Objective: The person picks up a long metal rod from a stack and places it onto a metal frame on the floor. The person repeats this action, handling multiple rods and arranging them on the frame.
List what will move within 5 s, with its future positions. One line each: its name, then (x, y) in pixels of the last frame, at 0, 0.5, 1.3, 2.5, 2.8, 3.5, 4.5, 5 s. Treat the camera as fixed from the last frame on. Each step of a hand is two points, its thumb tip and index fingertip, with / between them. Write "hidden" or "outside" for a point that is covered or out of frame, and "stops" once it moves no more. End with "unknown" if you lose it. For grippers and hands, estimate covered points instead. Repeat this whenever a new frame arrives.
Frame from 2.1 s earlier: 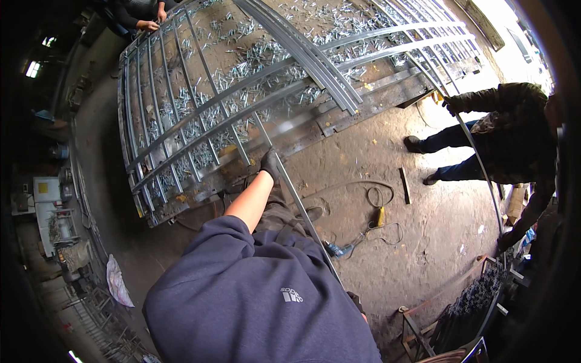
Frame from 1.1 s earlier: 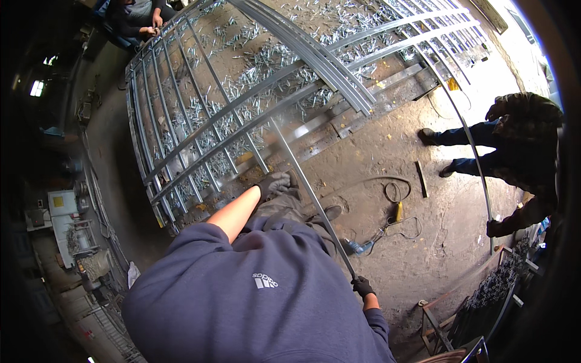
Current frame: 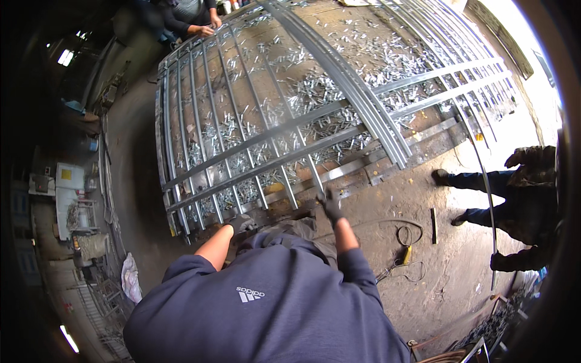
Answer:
long galvanized metal rod: (289, 111) (294, 118) (291, 113) (281, 96) stops
long galvanized metal rod: hidden hidden hidden (331, 77) (323, 80) (347, 157) (353, 228) (356, 235)
left hand: (253, 222)/(253, 225) (248, 240)/(248, 238) (249, 226)/(251, 228) (250, 232)/(252, 235) (249, 241)/(253, 243) (341, 199)/(342, 201) (343, 178)/(351, 184) (345, 175)/(352, 182)
right hand: (321, 195)/(324, 191) (334, 230)/(331, 231) (336, 231)/(332, 233) (372, 148)/(374, 135) (362, 135)/(364, 130) (393, 305)/(395, 307) (386, 325)/(383, 334) (387, 324)/(383, 332)

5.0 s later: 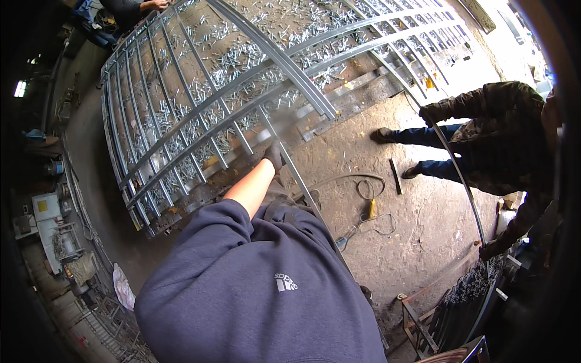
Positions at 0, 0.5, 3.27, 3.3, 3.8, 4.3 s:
long galvanized metal rod: (307, 195) (299, 182) (229, 67) stops
long galvanized metal rod: hidden hidden (245, 45) (246, 44) (300, 132) (336, 189)
left hand: (278, 136)/(287, 142) (267, 177)/(267, 180) (217, 195)/(220, 198) (217, 195)/(220, 198) (281, 161)/(285, 164) (303, 130)/(309, 132)
right hand: (356, 283)/(354, 292) (339, 250)/(338, 257) (296, 120)/(302, 112) (296, 119)/(301, 115) (370, 246)/(371, 253) (380, 273)/(379, 279)

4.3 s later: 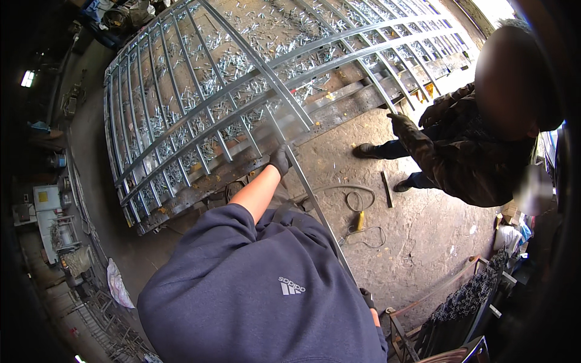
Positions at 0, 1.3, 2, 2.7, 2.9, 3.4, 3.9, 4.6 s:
long galvanized metal rod: (313, 200) (299, 169) (245, 71) (253, 81) (257, 89) (245, 70) stops
left hand: (284, 140)/(290, 143) (237, 175)/(238, 177) (214, 180)/(215, 185) (211, 189)/(213, 194) (209, 184)/(212, 188) (210, 196)/(211, 200) (211, 189)/(214, 190) (204, 193)/(206, 195)
right hand: (355, 287)/(355, 292) (344, 250)/(342, 259) (287, 140)/(293, 133) (298, 156)/(298, 154) (310, 192)/(307, 194) (294, 157)/(292, 163) (295, 159)/(293, 165) (290, 145)/(288, 153)

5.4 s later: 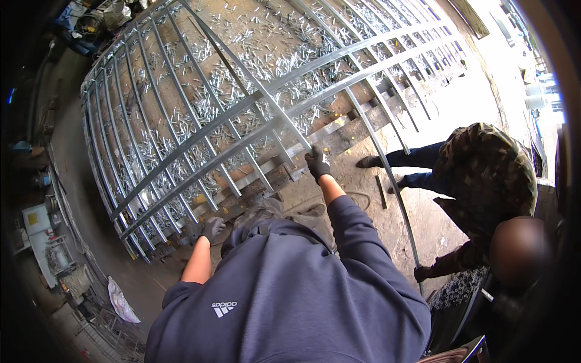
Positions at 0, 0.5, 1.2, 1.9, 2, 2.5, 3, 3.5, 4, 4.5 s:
long galvanized metal rod: (250, 75) (275, 100) (359, 220) (350, 216) (348, 213) (351, 210) (353, 212) (354, 211) (339, 191) (272, 81)
left hand: (222, 219)/(224, 221) (263, 206)/(264, 207) (337, 175)/(342, 181) (321, 160)/(323, 161) (319, 157)/(321, 157) (320, 159)/(322, 159) (321, 159)/(322, 157) (313, 174)/(312, 176) (258, 248)/(254, 245) (238, 223)/(237, 224)
right hand: (306, 155)/(312, 147) (333, 170)/(326, 181) (400, 281)/(392, 294) (380, 288)/(379, 297) (380, 288)/(379, 297) (384, 279)/(384, 286) (388, 282)/(389, 290) (378, 261)/(377, 269) (367, 245)/(366, 251) (313, 152)/(315, 147)

